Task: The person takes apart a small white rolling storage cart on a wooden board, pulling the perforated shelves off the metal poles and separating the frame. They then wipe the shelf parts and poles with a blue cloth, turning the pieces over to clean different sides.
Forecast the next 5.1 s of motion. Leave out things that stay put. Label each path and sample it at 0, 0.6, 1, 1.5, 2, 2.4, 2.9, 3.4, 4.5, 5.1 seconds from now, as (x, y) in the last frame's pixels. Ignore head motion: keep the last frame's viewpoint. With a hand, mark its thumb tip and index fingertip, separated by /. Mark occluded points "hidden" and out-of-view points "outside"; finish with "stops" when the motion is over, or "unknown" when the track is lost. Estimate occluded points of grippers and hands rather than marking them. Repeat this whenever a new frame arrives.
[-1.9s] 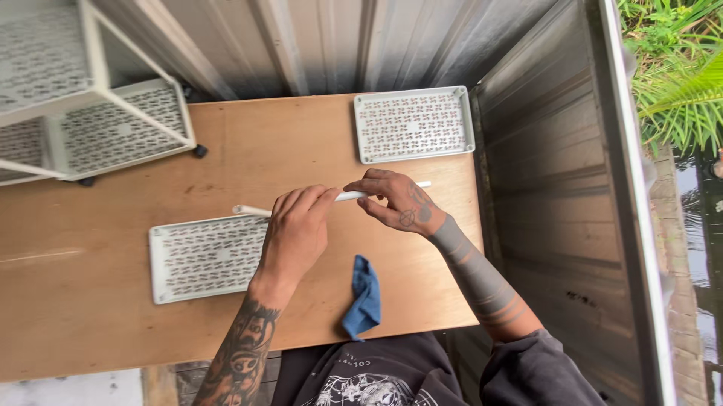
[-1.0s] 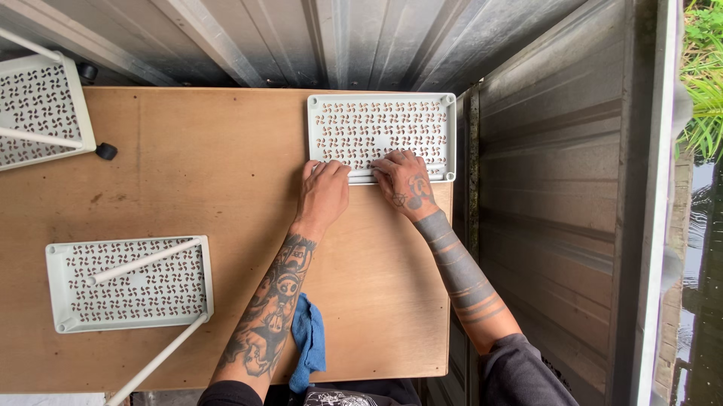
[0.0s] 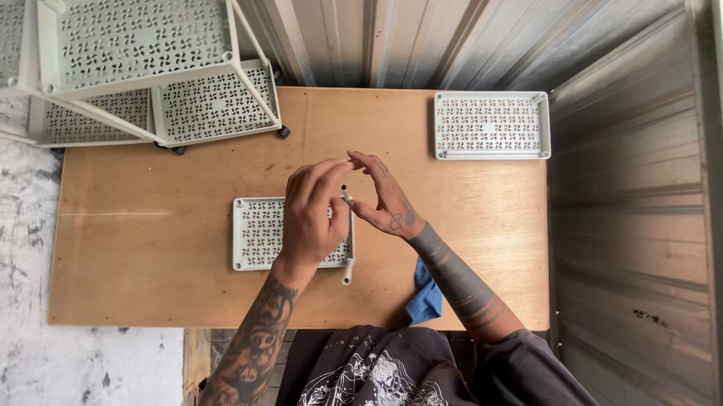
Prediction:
white metal pole: (345, 194) (357, 202) (357, 198) (351, 193) (354, 198) (355, 156) (477, 143) (479, 156) (486, 145) (486, 145)
white metal pole: (348, 272) (348, 272) (348, 272) (348, 272) (348, 272) (348, 272) (348, 272) (348, 272) (348, 272) (352, 257)
left hand: (333, 197)/(343, 169) (353, 206)/(352, 197) (352, 207)/(350, 199) (352, 204)/(351, 197) (351, 207)/(350, 201) (356, 204)/(351, 186) (401, 163)/(406, 143) (443, 185)/(448, 162) (374, 206)/(389, 181) (344, 258)/(352, 234)
right hand: (350, 205)/(353, 153) (333, 193)/(353, 205) (339, 192)/(358, 205) (330, 207)/(349, 205) (336, 207)/(357, 208) (356, 169)/(356, 159) (468, 149)/(466, 138) (468, 162)/(460, 155) (390, 240)/(391, 200) (328, 263)/(344, 262)

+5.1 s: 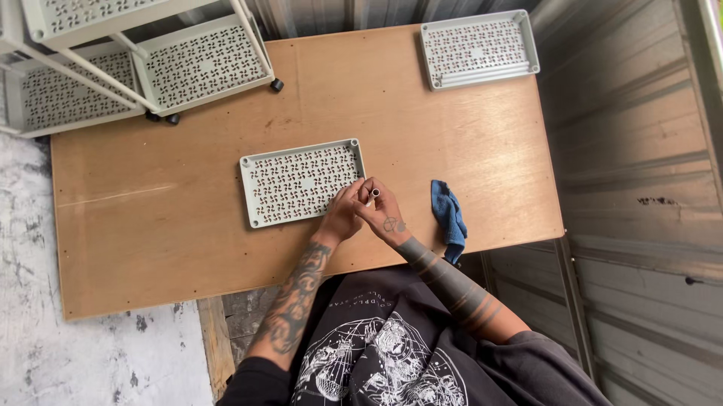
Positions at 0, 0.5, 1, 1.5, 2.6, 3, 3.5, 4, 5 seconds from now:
white metal pole: (373, 193) (372, 188) (366, 190) (372, 197) (491, 63) (474, 78) (469, 86) (472, 83) (473, 82)
left hand: (360, 205)/(364, 181) (364, 203)/(362, 184) (364, 199)/(363, 182) (360, 202)/(365, 185) (436, 109)/(430, 87) (446, 97)/(442, 76) (439, 102)/(442, 96) stops
right hand: (350, 203)/(366, 199) (355, 190)/(372, 198) (358, 206)/(376, 199) (351, 190)/(366, 204) (480, 70)/(473, 61) (468, 89)/(457, 78) (467, 98)/(461, 90) (463, 92)/(458, 85) (466, 99)/(466, 86)

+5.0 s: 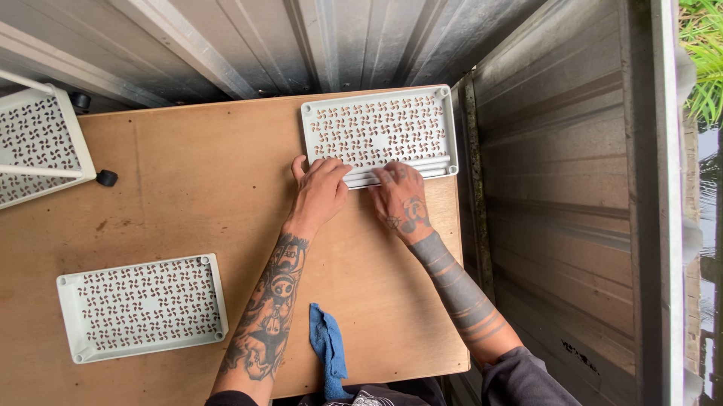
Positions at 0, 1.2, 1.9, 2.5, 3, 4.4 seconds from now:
white metal pole: (382, 168) (374, 181) hidden hidden hidden hidden
white perforated shelf tray: (143, 308) (143, 308) (170, 298) outside (115, 357) (101, 369)
blue cloth: (329, 350) (317, 346) (317, 337) outside (103, 390) (76, 392)
left hand: (340, 179)/(348, 170) (255, 335)/(257, 311) (239, 316)/(249, 309) (127, 401)/(140, 378) (107, 367)/(100, 349) (107, 377)/(98, 358)
right hand: (373, 186)/(376, 167) (309, 327)/(315, 294) (321, 335)/(331, 305) outside (151, 372)/(111, 360) (126, 389)/(97, 359)

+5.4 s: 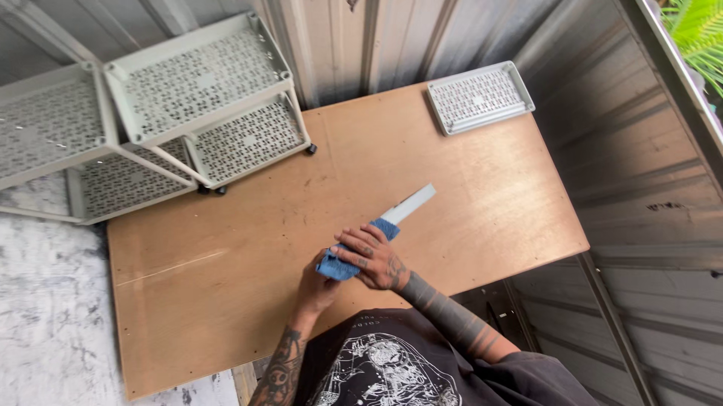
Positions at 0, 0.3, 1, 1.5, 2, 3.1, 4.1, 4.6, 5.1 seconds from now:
white perforated shelf tray: (384, 223) (378, 234) (388, 229) (379, 231) (377, 236) (366, 236) (358, 224) (366, 232) (363, 238)
blue cloth: (352, 251) (413, 197) (371, 244) (401, 204) (412, 192) (417, 170) (341, 242) (350, 253) (353, 254)
left hand: (341, 269)/(340, 257) (345, 270)/(339, 264) (348, 270)/(344, 257) (350, 270)/(344, 263) (345, 272)/(339, 265) (333, 275)/(327, 261) (353, 258)/(351, 245) (358, 262)/(354, 247) (353, 261)/(347, 245)
right hand: (356, 267)/(341, 248) (416, 214)/(409, 190) (369, 267)/(354, 244) (400, 225)/(387, 199) (415, 204)/(409, 181) (419, 192)/(409, 183) (351, 259)/(333, 241) (353, 265)/(337, 258) (355, 270)/(334, 256)

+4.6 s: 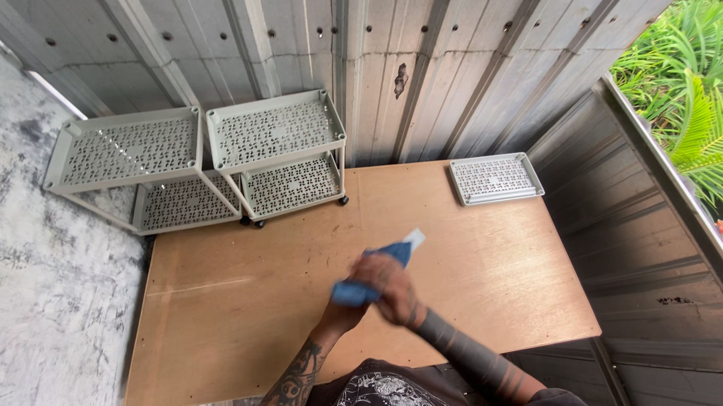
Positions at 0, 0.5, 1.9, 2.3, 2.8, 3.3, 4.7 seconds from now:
white perforated shelf tray: (384, 264) (381, 269) (405, 252) (396, 265) (392, 266) (388, 258) (397, 268)
blue cloth: (371, 274) (372, 277) (356, 254) (355, 293) (340, 307) (369, 262) (386, 267)
left hand: (374, 290)/(372, 276) (370, 289)/(366, 274) (368, 290)/(360, 283) (357, 302)/(352, 295) (364, 301)/(364, 290) (355, 297)/(350, 290) (367, 306)/(360, 301)
right hand: (372, 286)/(359, 277) (372, 293)/(356, 276) (366, 270)/(368, 266) (374, 290)/(359, 277) (360, 305)/(347, 296) (381, 279)/(369, 264) (402, 271)/(391, 256)

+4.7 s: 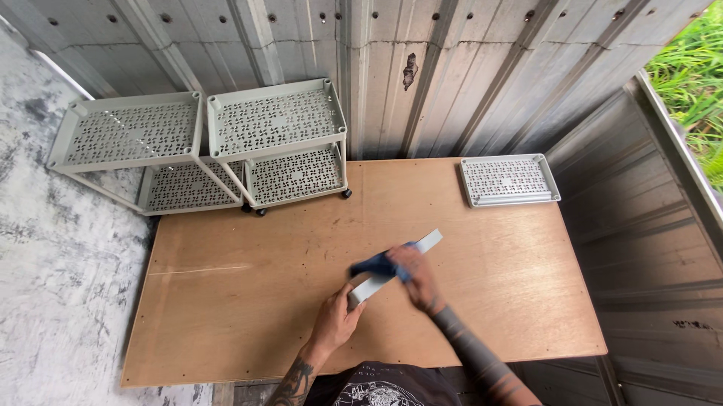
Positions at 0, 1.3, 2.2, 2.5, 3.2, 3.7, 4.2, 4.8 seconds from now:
white perforated shelf tray: (395, 266) (473, 269) (472, 265) (474, 265) (470, 268) (468, 260) (450, 265) (455, 258)
blue cloth: (384, 265) (444, 293) (492, 251) (507, 231) (464, 232) (441, 271) (469, 238) (450, 263)
left hand: (362, 304)/(356, 298) (450, 303)/(450, 285) (460, 288)/(455, 280) (457, 293)/(451, 282) (464, 296)/(457, 281) (447, 298)/(436, 282) (431, 303)/(421, 289) (436, 299)/(427, 294)
right hand: (400, 271)/(389, 255) (465, 306)/(457, 287) (484, 283)/(483, 260) (505, 249)/(497, 233) (494, 232)/(475, 225) (450, 292)/(447, 279) (464, 253)/(462, 231) (450, 288)/(448, 263)

